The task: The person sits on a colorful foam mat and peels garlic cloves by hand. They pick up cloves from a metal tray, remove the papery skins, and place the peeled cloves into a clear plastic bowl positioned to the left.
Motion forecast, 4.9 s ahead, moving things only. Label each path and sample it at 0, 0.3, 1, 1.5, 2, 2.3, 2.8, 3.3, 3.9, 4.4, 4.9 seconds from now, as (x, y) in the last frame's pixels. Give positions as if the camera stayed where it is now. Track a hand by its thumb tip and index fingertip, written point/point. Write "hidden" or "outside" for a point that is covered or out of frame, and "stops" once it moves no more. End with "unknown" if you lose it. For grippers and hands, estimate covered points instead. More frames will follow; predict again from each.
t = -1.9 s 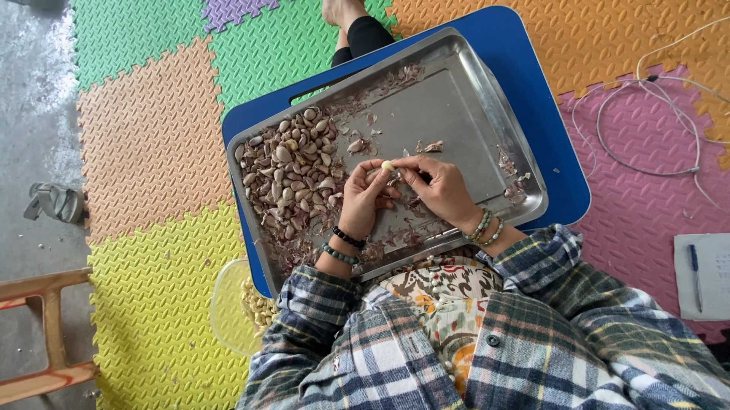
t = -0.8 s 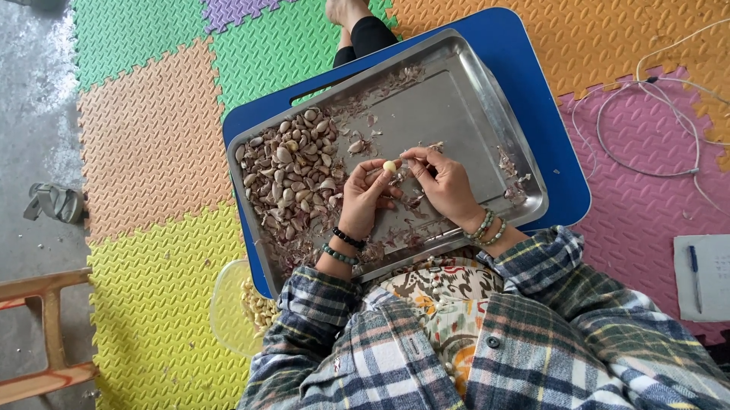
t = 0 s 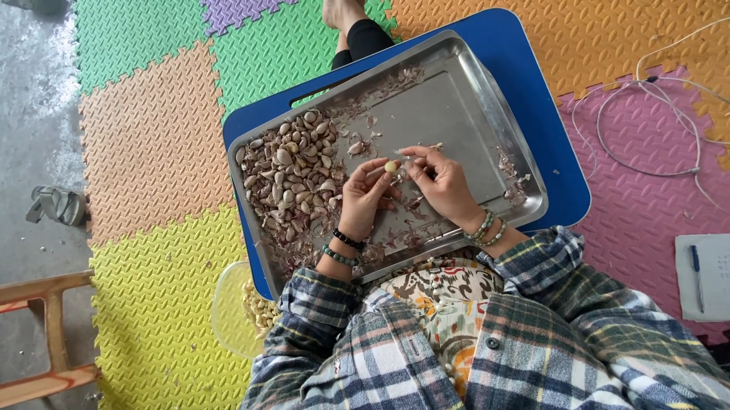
left hand: (390, 174)/(388, 162) (391, 176)/(389, 164) (393, 176)/(390, 166) (385, 171)/(384, 161) (207, 192)/(206, 189) (158, 282)/(161, 275) (186, 185)/(192, 188) (332, 127)/(333, 122) (360, 129)/(358, 120) (383, 156)/(385, 152) (388, 158)/(390, 156)

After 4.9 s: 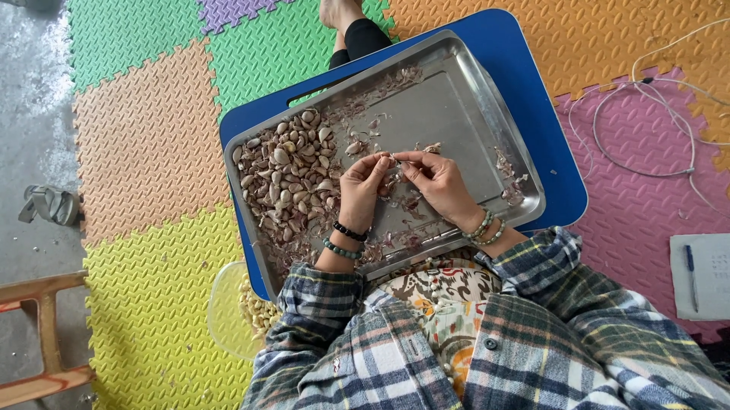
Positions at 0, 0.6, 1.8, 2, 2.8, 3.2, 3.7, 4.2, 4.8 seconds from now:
left hand: (386, 158)/(388, 155) (390, 162)/(391, 159) (383, 159)/(387, 155) (385, 160)/(385, 155) (390, 162)/(390, 157) (393, 164)/(389, 154) (391, 165)/(392, 160) (392, 164)/(388, 157) (395, 172)/(393, 167)
right hand: (401, 165)/(395, 157) (405, 163)/(401, 161) (417, 150)/(409, 146) (405, 165)/(398, 153) (404, 161)/(398, 159) (405, 164)/(401, 159) (406, 164)/(401, 162) (413, 156)/(408, 142) (399, 168)/(392, 161)

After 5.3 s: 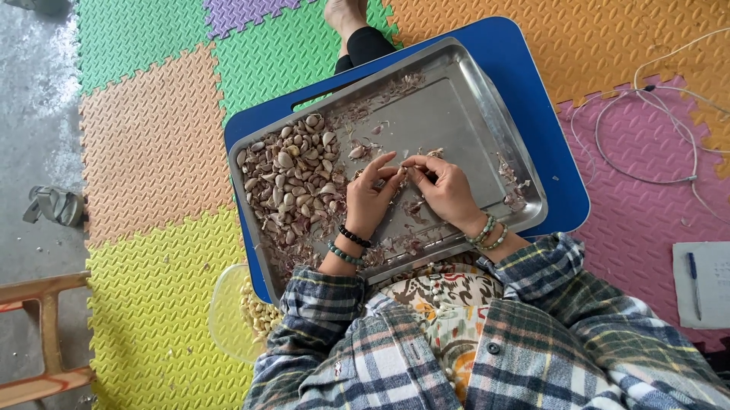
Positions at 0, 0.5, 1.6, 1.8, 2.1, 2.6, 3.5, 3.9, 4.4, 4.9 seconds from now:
small slender garlic clove: (401, 171) (384, 161) (394, 164) (396, 165) (393, 162) (397, 165) (387, 162) (394, 167) stops
left hand: (401, 174)/(394, 153) (383, 162)/(384, 157) (392, 170)/(390, 156) (392, 169)/(390, 154) (389, 167)/(388, 152) (394, 171)/(392, 159) (381, 166)/(383, 156) (390, 170)/(390, 163) stops
right hand: (408, 168)/(403, 165) (420, 158)/(414, 155) (406, 166)/(403, 158) (403, 166)/(398, 160) (404, 167)/(401, 157) (402, 167)/(399, 163) stops

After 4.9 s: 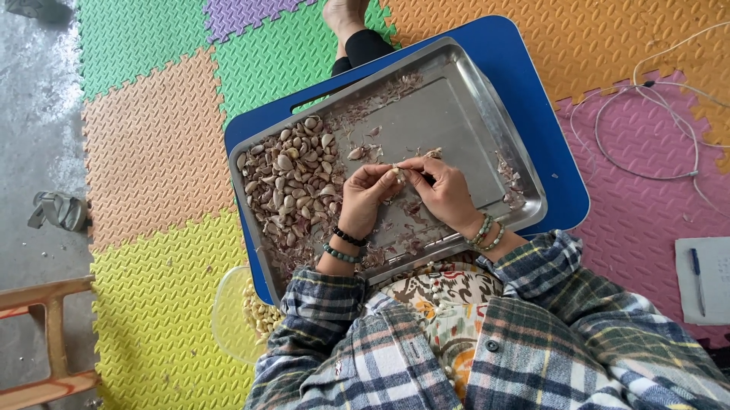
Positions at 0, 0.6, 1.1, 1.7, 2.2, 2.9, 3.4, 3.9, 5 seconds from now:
plump pointed garlic clove: (356, 154) (356, 154) (356, 154) (363, 150) (392, 169) (391, 173) (395, 173) (384, 163) (393, 168)
left hand: (393, 173)/(390, 168) (214, 222)/(207, 217) (211, 230)/(195, 220) (372, 154)/(364, 146) (393, 176)/(385, 163) (395, 181)/(387, 171) (399, 181)/(388, 170) (384, 167)/(388, 158) (388, 173)/(390, 155)
right hand: (404, 167)/(399, 165) (414, 164)/(405, 158) (413, 164)/(405, 154) (418, 157)/(409, 149) (401, 179)/(396, 167) (400, 174)/(394, 170) (403, 172)/(398, 168) (408, 164)/(404, 160) (399, 173)/(393, 165)

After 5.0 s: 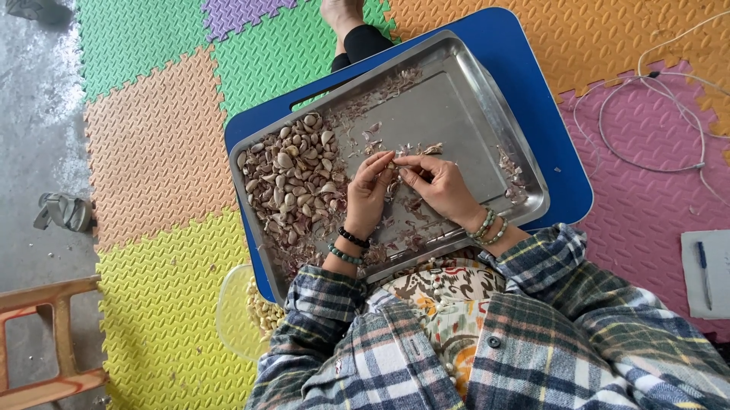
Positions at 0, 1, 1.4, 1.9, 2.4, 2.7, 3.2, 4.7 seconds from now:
right hand: (399, 170)/(393, 161) (409, 162)/(403, 158) (428, 150)/(419, 144) (404, 173)/(397, 160) (404, 164)/(397, 158) (413, 160)/(405, 154) (405, 164)/(397, 159) (409, 163)/(400, 157)

